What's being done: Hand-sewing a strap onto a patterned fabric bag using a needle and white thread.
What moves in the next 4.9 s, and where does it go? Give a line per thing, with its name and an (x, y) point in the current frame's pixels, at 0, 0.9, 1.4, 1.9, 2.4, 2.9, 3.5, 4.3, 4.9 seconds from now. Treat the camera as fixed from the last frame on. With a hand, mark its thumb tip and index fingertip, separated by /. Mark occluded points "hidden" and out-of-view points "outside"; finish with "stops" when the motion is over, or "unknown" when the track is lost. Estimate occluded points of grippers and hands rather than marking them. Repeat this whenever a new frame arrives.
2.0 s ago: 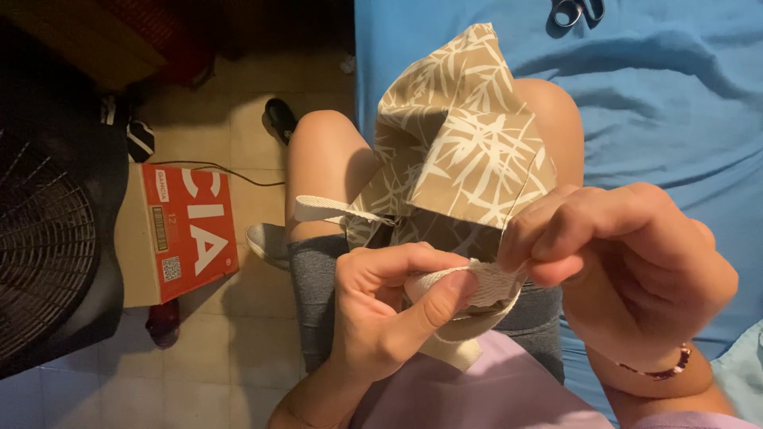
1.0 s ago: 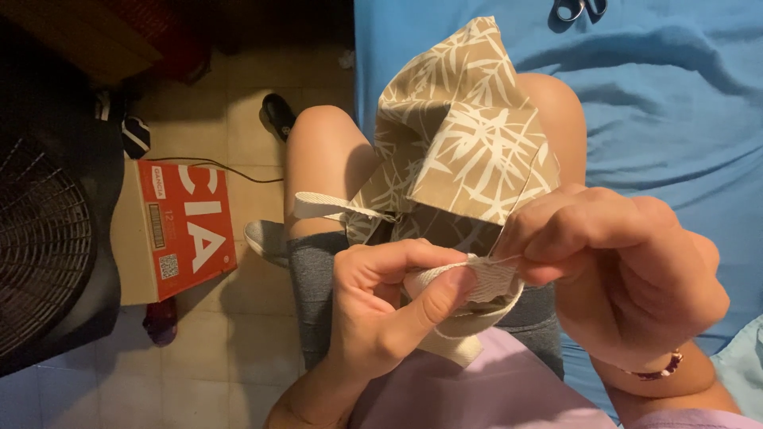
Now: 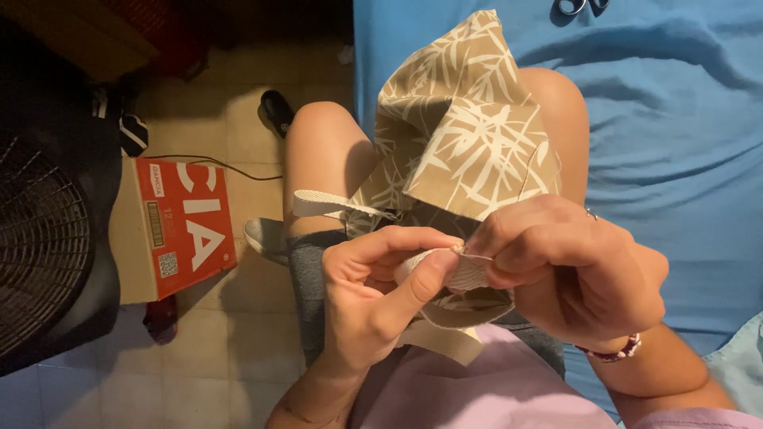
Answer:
tan bamboo-print fabric bag: (459, 167) (457, 171) (460, 167) (461, 164) (458, 167) (462, 176) (459, 182) (457, 184) (455, 164)
cream woven strap: (470, 272) (460, 289) (487, 286) (487, 290) (496, 292) (525, 293) (523, 294) (515, 293) (424, 289)
sewing needle with white thread: (475, 256) (454, 296) (455, 290) (459, 291) (503, 318) (571, 316) (545, 303) (533, 291) (430, 253)
left hand: (449, 257)/(453, 244) (469, 295)/(462, 285) (473, 320)/(497, 321) (447, 302)/(438, 266) (495, 316)/(428, 277) (527, 323)/(458, 294) (527, 327)/(456, 303) (522, 333)/(450, 302) (450, 270)/(433, 245)
right hand: (512, 235)/(518, 257) (592, 353)/(614, 279) (512, 284)/(522, 283) (524, 279)/(522, 280) (539, 291)/(552, 289) (629, 359)/(637, 357) (652, 328)/(564, 296) (578, 325)/(533, 301) (475, 272)/(431, 244)

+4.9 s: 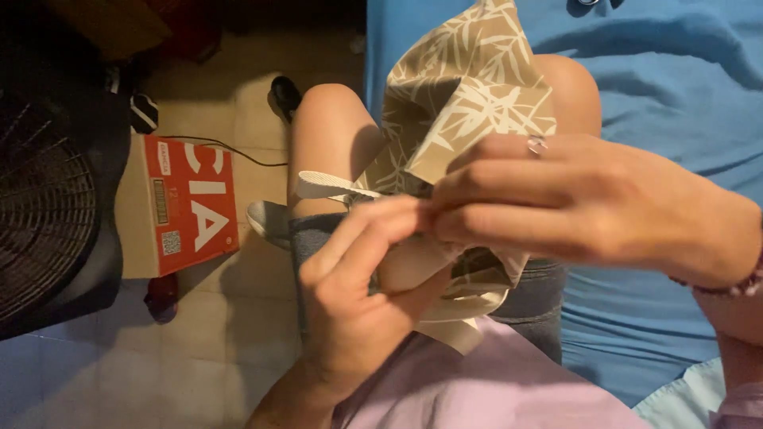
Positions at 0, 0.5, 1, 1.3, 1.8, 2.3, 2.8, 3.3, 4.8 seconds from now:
tan bamboo-print fabric bag: (463, 133) (447, 126) (443, 139) (453, 146) (457, 152) (464, 156) (467, 157) (469, 158) (468, 164)
cream woven strap: (423, 260) (449, 264) (455, 263) (454, 263) (462, 260) (477, 266) (480, 266) (466, 264) (523, 288)
sewing needle with white thread: (432, 220) (436, 239) (440, 240) (436, 267) (494, 291) (480, 287) (480, 281) (472, 271) (550, 283)
left hand: (451, 244)/(435, 215) (432, 255)/(450, 261) (440, 251)/(454, 270) (431, 246)/(453, 261) (440, 251)/(457, 257) (455, 264)/(466, 268) (459, 266)/(469, 269) (464, 275)/(464, 255) (520, 311)/(500, 283)
right hand: (477, 241)/(433, 213) (456, 195)/(438, 231) (463, 189)/(443, 223) (466, 214)/(433, 249) (560, 333)/(569, 370) (474, 298)/(485, 281) (478, 297)/(492, 281) (472, 287)/(483, 277) (553, 265)/(547, 278)

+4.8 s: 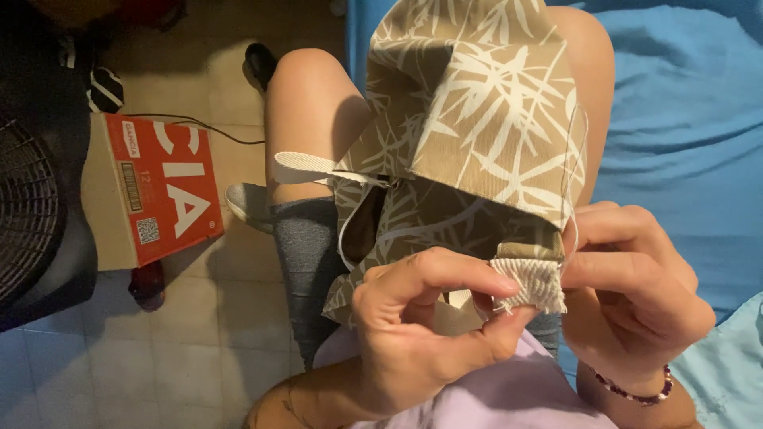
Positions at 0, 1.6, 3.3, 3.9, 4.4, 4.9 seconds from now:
tan bamboo-print fabric bag: (465, 143) (460, 146) (476, 125) (481, 123) (487, 118) (480, 113)
cream woven strap: (529, 285) (527, 290) (543, 222) (549, 219) (568, 215) (557, 213)
sewing needle with white thread: (558, 276) (557, 278) (661, 233) (589, 246) (594, 233) (617, 203)
left hand: (528, 314)/(506, 286) (526, 321)/(503, 288) (542, 254)/(540, 195) (564, 241)/(550, 215) (576, 225)/(583, 216) (543, 227)/(549, 197)
right hand: (561, 256)/(555, 271) (539, 261)/(549, 271) outside/(716, 259) (632, 271)/(605, 274) (629, 281)/(614, 289) (639, 196)/(650, 198)

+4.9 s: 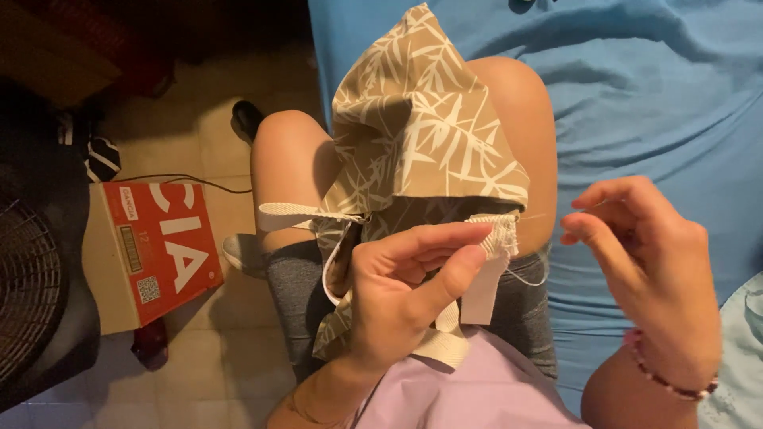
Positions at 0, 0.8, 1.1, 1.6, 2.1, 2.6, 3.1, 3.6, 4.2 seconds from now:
cream woven strap: (495, 241) (534, 250) (495, 220) (495, 220) (495, 220) (497, 244) (510, 254) (508, 254) (502, 252)
sewing needle with white thread: (560, 222) (590, 263) (554, 246) (549, 250) (557, 245) (623, 267) (567, 257) (561, 258) (540, 254)
left hand: (479, 256)/(483, 229) (581, 300)/(590, 207) (534, 244)/(530, 270) (544, 245)/(541, 265) (544, 247)/(544, 260) (493, 265)/(488, 225) (509, 282)/(496, 230) (508, 282)/(496, 236) (504, 282)/(491, 235)
right hand: (578, 213)/(587, 215) (641, 264)/(615, 261) (615, 240)/(587, 233) (555, 247)/(546, 224) (572, 238)/(569, 238) (654, 260)/(644, 235) (627, 307)/(602, 288) (592, 296)/(572, 289) (664, 321)/(548, 293)

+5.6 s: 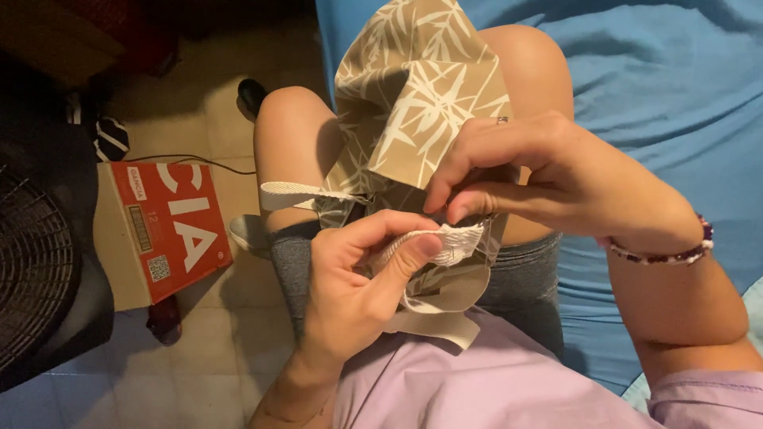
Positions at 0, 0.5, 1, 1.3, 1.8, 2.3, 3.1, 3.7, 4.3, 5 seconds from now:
tan bamboo-print fabric bag: (417, 133) (415, 130) (414, 127) (417, 125) (423, 134) (426, 134) (426, 133) (427, 133) (424, 145) (426, 151)
cream woven strap: (455, 244) (454, 241) (447, 236) (446, 231) (457, 233) (459, 246) (460, 247) (452, 241) (478, 251) (481, 264)
sewing needle with white thread: (446, 222) (441, 215) (435, 214) (432, 243) (493, 275) (463, 221) (460, 217) (460, 213) (473, 256) (509, 264)
left hand: (435, 239)/(438, 241) (435, 230)/(439, 244) (425, 226)/(433, 228) (423, 218)/(429, 218) (435, 228)/(439, 227) (440, 232)/(447, 234) (441, 234)/(450, 235) (440, 227)/(448, 218) (444, 275)/(470, 262) (464, 284)/(471, 289)
right hand: (451, 209)/(435, 216) (467, 171)/(454, 217) (444, 174)/(444, 204) (450, 186)/(440, 181) (588, 269)/(568, 268) (462, 204)/(480, 205) (456, 197)/(478, 214) (465, 207)/(463, 217) (527, 330)/(551, 272) (506, 257)/(506, 262)

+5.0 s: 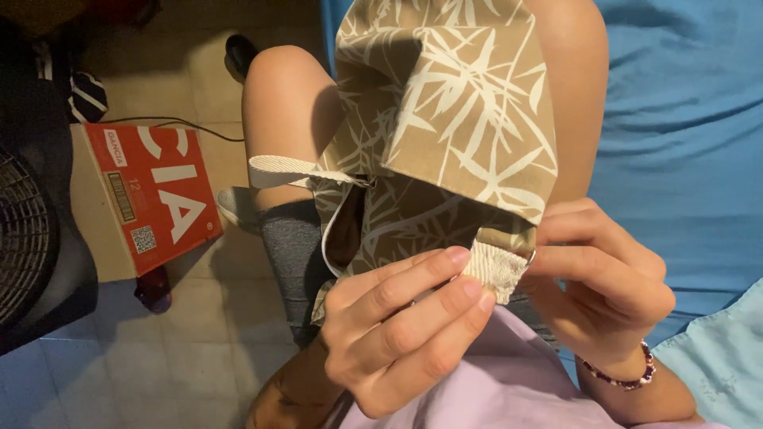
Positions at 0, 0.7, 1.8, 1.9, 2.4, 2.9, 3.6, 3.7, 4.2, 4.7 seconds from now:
tan bamboo-print fabric bag: (441, 137) (438, 140) (419, 158) (421, 157) (412, 143) (411, 140) (427, 140) (428, 142) (435, 143) (439, 149)
cream woven strap: (496, 269) (493, 267) (478, 279) (477, 278) (460, 280) (461, 269) (496, 249) (503, 254) (517, 253) (533, 252)
sewing needle with white thread: (525, 267) (520, 278) hidden hidden (469, 263) (431, 239) (563, 190) (598, 195) (676, 188) (590, 244)
left hand: (480, 298)/(488, 304) (474, 296)/(482, 293) (455, 302)/(468, 289) (451, 300)/(462, 288) (449, 295)/(458, 289) (426, 292)/(461, 278) (484, 269)/(438, 250) (494, 281)/(451, 250) (514, 288)/(490, 263) (538, 312)/(539, 249)
right hand: (522, 259)/(522, 265) (523, 271)/(569, 269) outside outside/(689, 95) (483, 265)/(465, 257) (452, 239)/(434, 209) (625, 217)/(567, 231) (643, 196)/(588, 223) (737, 252)/(743, 229) (672, 293)/(668, 260)

